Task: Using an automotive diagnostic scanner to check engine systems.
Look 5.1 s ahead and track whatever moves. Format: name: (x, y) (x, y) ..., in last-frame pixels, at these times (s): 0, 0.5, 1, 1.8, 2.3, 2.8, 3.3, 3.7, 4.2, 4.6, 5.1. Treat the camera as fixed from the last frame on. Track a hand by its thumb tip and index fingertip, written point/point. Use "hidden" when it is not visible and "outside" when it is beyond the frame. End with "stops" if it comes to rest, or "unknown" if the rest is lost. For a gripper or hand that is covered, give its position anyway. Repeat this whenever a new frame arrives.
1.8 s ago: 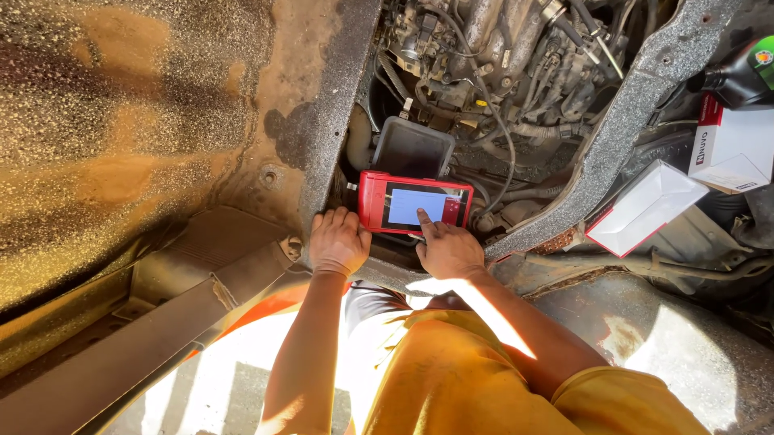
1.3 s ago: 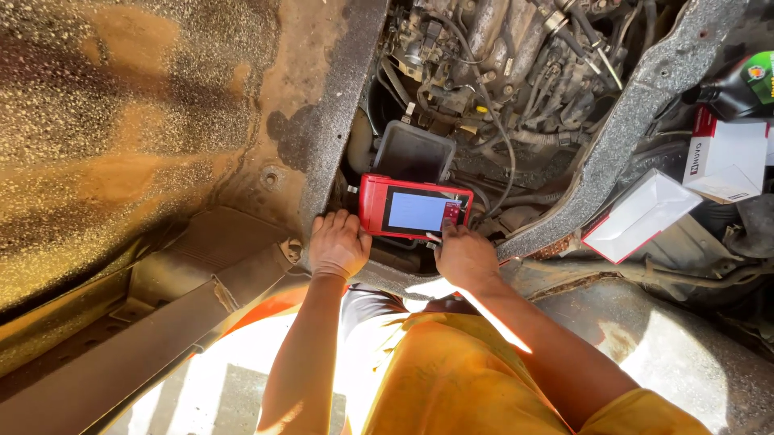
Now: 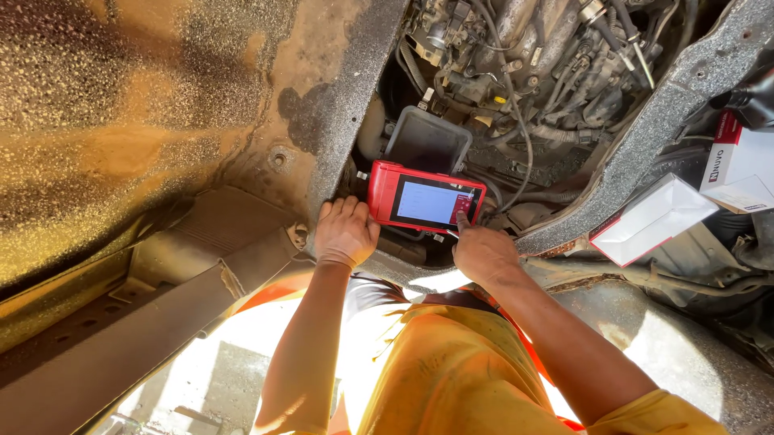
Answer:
right hand: (461, 244)/(463, 215) (452, 243)/(448, 230) (452, 239)/(444, 216) (450, 236)/(446, 212) (453, 234)/(452, 206) (451, 237)/(447, 213) (452, 234)/(449, 207) (448, 238)/(448, 223) (451, 234)/(448, 211) stops

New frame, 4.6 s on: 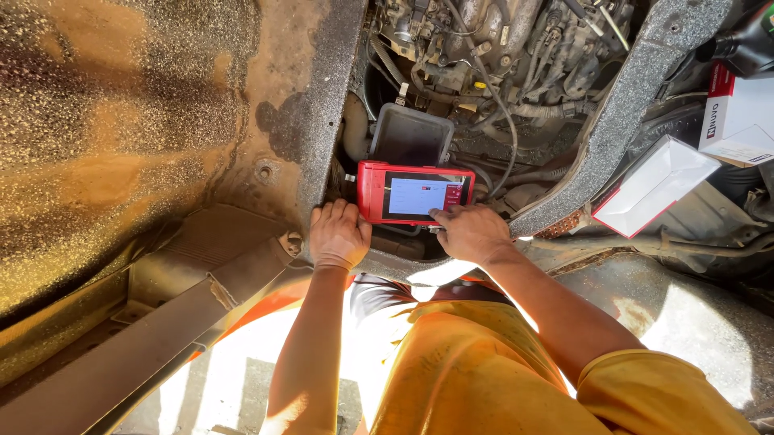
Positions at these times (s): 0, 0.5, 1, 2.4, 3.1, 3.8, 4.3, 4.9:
left hand: (362, 216)/(355, 218) (361, 216)/(354, 219) (361, 216)/(354, 219) (361, 216)/(354, 218) (373, 285)/(361, 274) (380, 319)/(365, 312) (385, 390)/(369, 382) (373, 358)/(381, 347)

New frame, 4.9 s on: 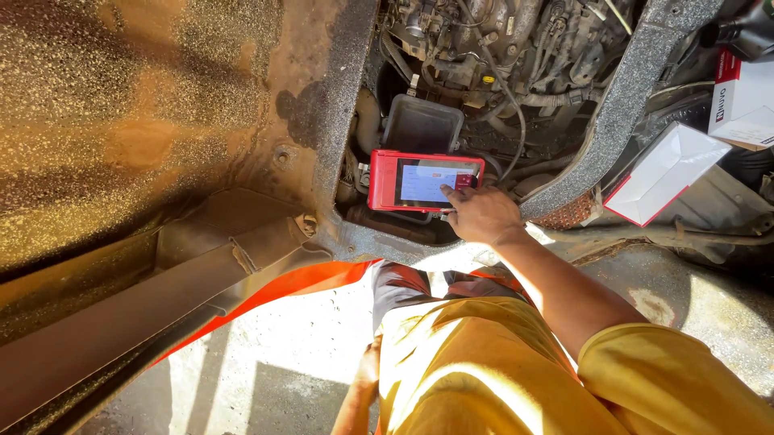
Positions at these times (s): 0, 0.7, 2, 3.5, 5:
left hand: (386, 347)/(394, 338) (407, 336)/(402, 326) (383, 178)/(371, 167) (384, 185)/(371, 172) (384, 185)/(370, 171)

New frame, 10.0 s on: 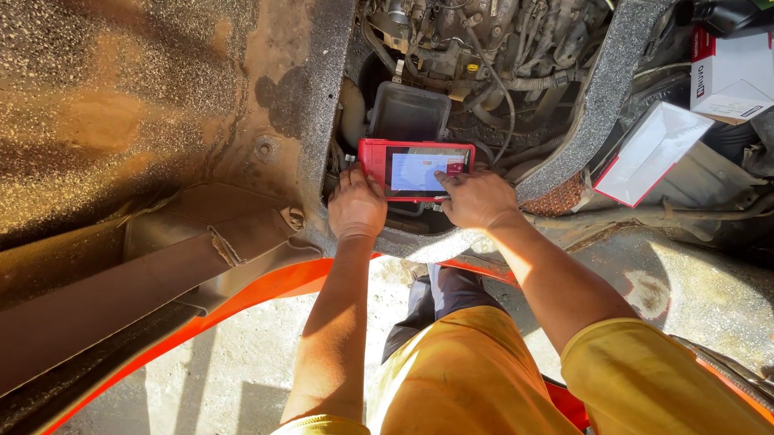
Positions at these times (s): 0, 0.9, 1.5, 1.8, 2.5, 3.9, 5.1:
right hand: (448, 201)/(440, 175) (447, 203)/(444, 186) (446, 204)/(442, 188) (447, 204)/(443, 192) (446, 203)/(444, 191) stops

